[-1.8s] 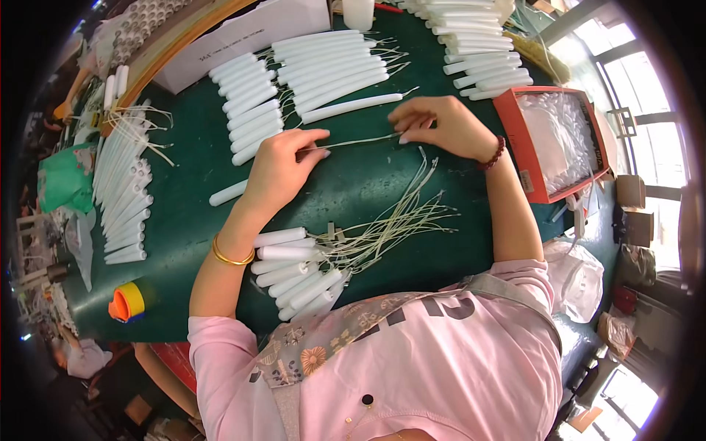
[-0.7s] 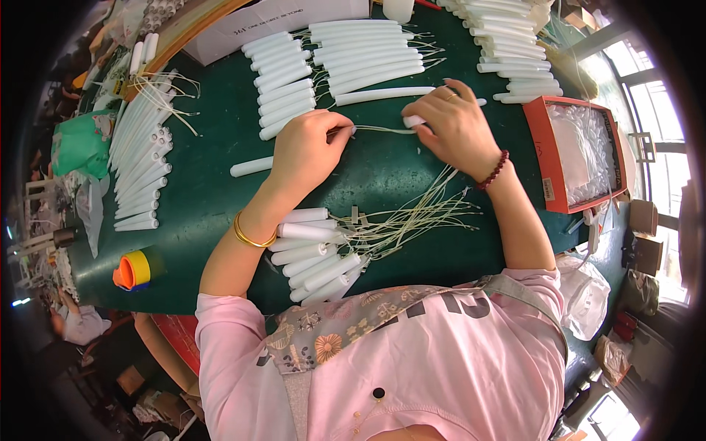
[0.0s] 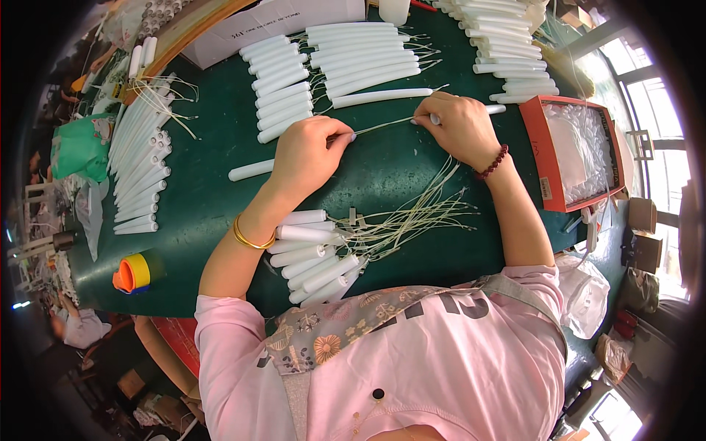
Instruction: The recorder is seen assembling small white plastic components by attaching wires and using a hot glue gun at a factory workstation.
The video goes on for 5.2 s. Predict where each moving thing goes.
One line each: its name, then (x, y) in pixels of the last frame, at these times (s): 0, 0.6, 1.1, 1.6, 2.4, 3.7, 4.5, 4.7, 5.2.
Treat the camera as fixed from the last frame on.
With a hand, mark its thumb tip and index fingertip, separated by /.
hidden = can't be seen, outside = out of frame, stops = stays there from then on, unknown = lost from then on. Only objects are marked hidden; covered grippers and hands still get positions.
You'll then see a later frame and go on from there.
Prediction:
short white tube with wires: (255, 170) (253, 169) (241, 175) (242, 166) (254, 156) (263, 154) (283, 144) stops
long white tapered tube: (469, 111) (463, 110) (425, 124) (397, 128) (395, 129) (388, 124) (381, 101) stops
short white tube with wires: hidden hidden hidden hidden hidden (306, 234) (318, 235) (321, 237) (278, 176)
left hand: (349, 136)/(347, 134) (345, 131)/(343, 129) (337, 135)/(331, 120) (319, 149)/(312, 148) (323, 146)/(324, 143) (330, 146)/(332, 133) (319, 258)/(323, 232) (321, 250)/(324, 227) (291, 185)/(288, 173)
right hand: (422, 125)/(420, 112) (441, 115)/(436, 98) (437, 132)/(422, 103) (428, 129)/(425, 112) (429, 122)/(423, 110) (426, 126)/(426, 113) (376, 226)/(385, 214) (380, 220)/(387, 213) (420, 139)/(408, 128)

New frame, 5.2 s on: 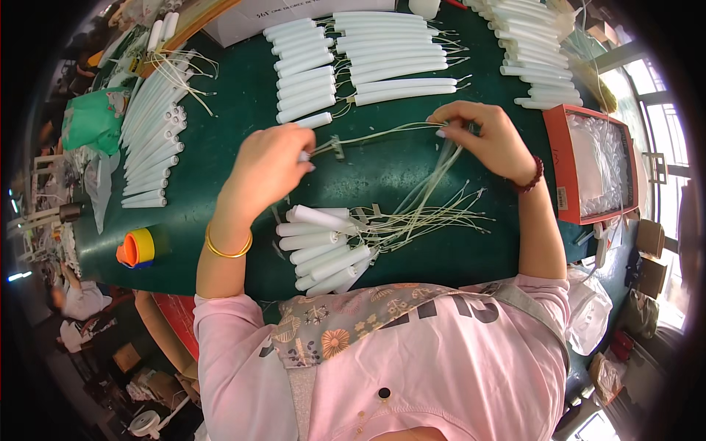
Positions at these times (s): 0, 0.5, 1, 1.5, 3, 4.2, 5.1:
short white tube with wires: (296, 158) (271, 157) (268, 158) (265, 159) (310, 125) (291, 155) (277, 164)
long white tapered tube: hidden hidden (544, 104) (544, 104) (419, 112) (424, 116) (427, 130)
left hand: (308, 169)/(306, 156) (383, 131)/(386, 113) (375, 124)/(377, 119) (366, 113)/(367, 111) (315, 127)/(301, 124) (348, 146)/(340, 148) (343, 145)/(341, 141)
right hand: (444, 133)/(433, 121) (447, 132)/(434, 109) (447, 122)/(438, 105) (459, 140)/(439, 139) (458, 108)/(453, 95) (461, 114)/(453, 105) (451, 125)/(447, 115)

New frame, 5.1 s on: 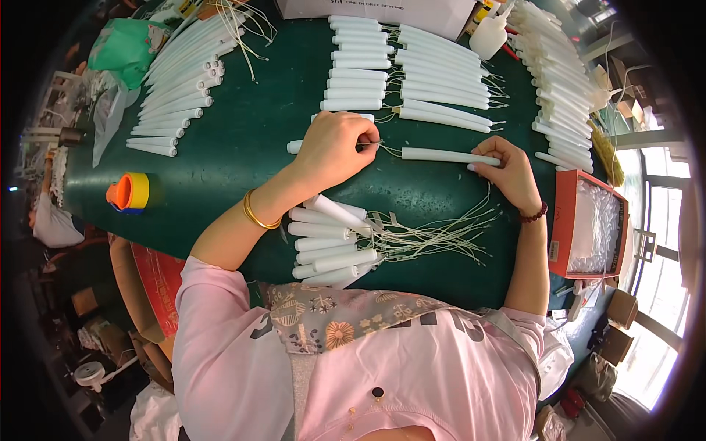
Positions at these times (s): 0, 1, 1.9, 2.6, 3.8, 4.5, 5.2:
short white tube with wires: (302, 147) (306, 147) (305, 147) (306, 145) (366, 126) stops
long white tapered tube: (450, 157) (452, 156) (452, 148) (447, 146) (447, 134) stops
short white tube with wires: (336, 212) (336, 212) (336, 212) (336, 212) (336, 212) (369, 167) (294, 151)
left hand: (373, 148)/(372, 144) (380, 149)/(378, 144) (379, 145)/(379, 142) (382, 144)/(383, 139) (361, 148)/(355, 130) (358, 186)/(357, 166) (404, 158)/(409, 147)
right hand: (474, 158)/(473, 148) (476, 160)/(480, 147) (478, 160)/(475, 141) (473, 160)/(470, 147) (453, 156)/(460, 152) (423, 181)/(413, 165) (467, 172)/(458, 151)

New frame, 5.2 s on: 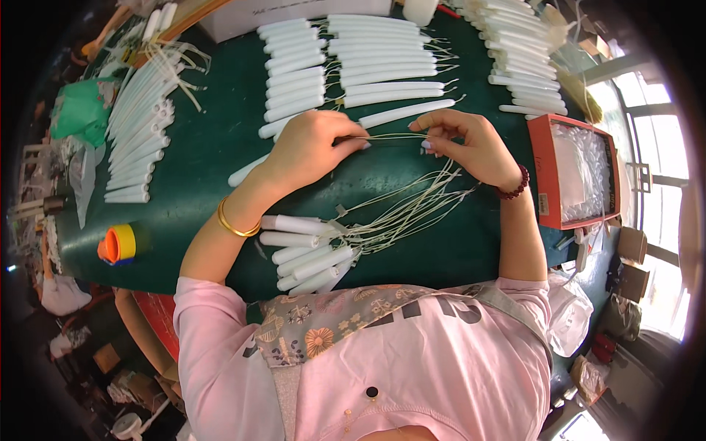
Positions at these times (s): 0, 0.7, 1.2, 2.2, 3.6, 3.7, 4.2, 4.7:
short white tube with wires: (249, 171) (252, 170) (242, 176) (234, 173) (259, 181) (266, 178) (304, 165) (323, 132)
long white tapered tube: (524, 110) (528, 105) (499, 89) (400, 121) (391, 142) (390, 140) (395, 137) (405, 108)
left hand: (360, 149)/(363, 136) (356, 140)/(360, 136) (344, 114)/(351, 111) (314, 149)/(294, 141) (333, 166)/(331, 163) (336, 160)/(330, 155) (290, 191)/(278, 173) (309, 148)/(294, 123)
right hand: (430, 147)/(414, 128) (501, 108)/(494, 96) (548, 93)/(550, 80) (437, 113)/(432, 101) (434, 144)/(430, 130) (430, 140)/(428, 125) (420, 136)/(418, 125) (425, 111)/(427, 97)

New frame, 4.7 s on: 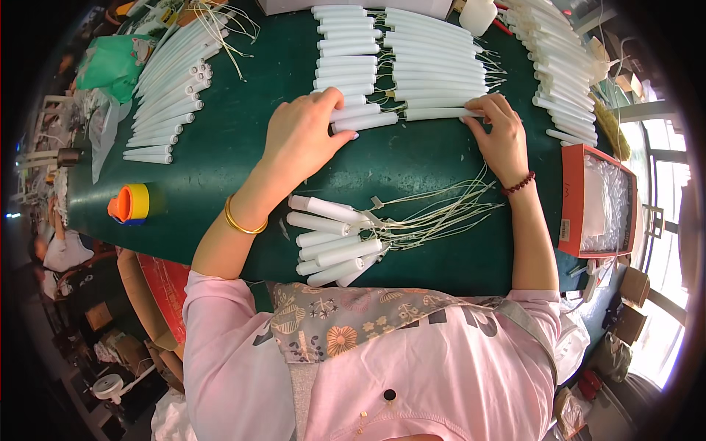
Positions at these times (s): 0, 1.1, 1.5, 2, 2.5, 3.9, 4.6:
short white tube with wires: (332, 211) (362, 237) (364, 183) (313, 150) (318, 148) (326, 149) (324, 151)
long white tapered tube: hidden (566, 136) (566, 136) (566, 136) (566, 136) (556, 127) (511, 128)
left hand: (349, 136)/(338, 108) (360, 249)/(369, 230) (366, 196)/(360, 174) (422, 152)/(429, 132) (413, 138)/(412, 136) (460, 137)/(457, 134) (454, 134)/(451, 124)
right hand: (468, 119)/(472, 106) (457, 229)/(460, 228) (467, 155)/(463, 150) (491, 144)/(478, 131) (496, 137)/(499, 133) (604, 142)/(595, 126) (561, 126)/(548, 116)

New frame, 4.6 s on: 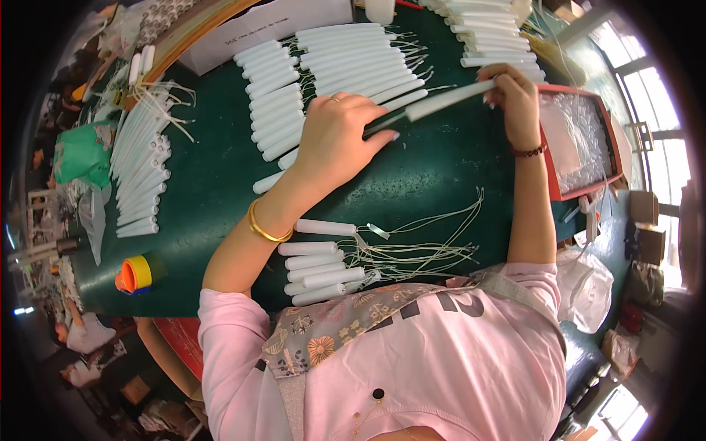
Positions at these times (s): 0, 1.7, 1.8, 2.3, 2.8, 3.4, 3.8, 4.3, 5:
short white tube with wires: (271, 183) (286, 185) (294, 184) (286, 180) (279, 188) (272, 184) (279, 182) (302, 160) (314, 156)
long white tapered tube: (450, 98) (418, 137) (429, 147) (414, 126) (405, 136) (398, 140) (395, 144) (384, 121) hidden
short white tube with wires: (325, 228) (325, 228) (325, 228) (325, 228) (325, 228) (325, 228) (325, 228) (325, 228) (285, 197)
left hand: (386, 126)/(380, 118) (341, 175)/(341, 172) (355, 172)/(357, 166) (346, 170)/(346, 169) (340, 170)/(345, 164) (338, 162)/(334, 160) (347, 164)/(343, 158) (305, 171)/(291, 167) (322, 189)/(318, 174)
right hand: (497, 76)/(481, 72) (452, 133)/(449, 129) (465, 139)/(460, 136) (450, 129)/(445, 118) (450, 124)/(442, 116) (437, 125)/(432, 124) (431, 130)/(429, 126) (412, 114)/(420, 105) (404, 158)/(400, 145)

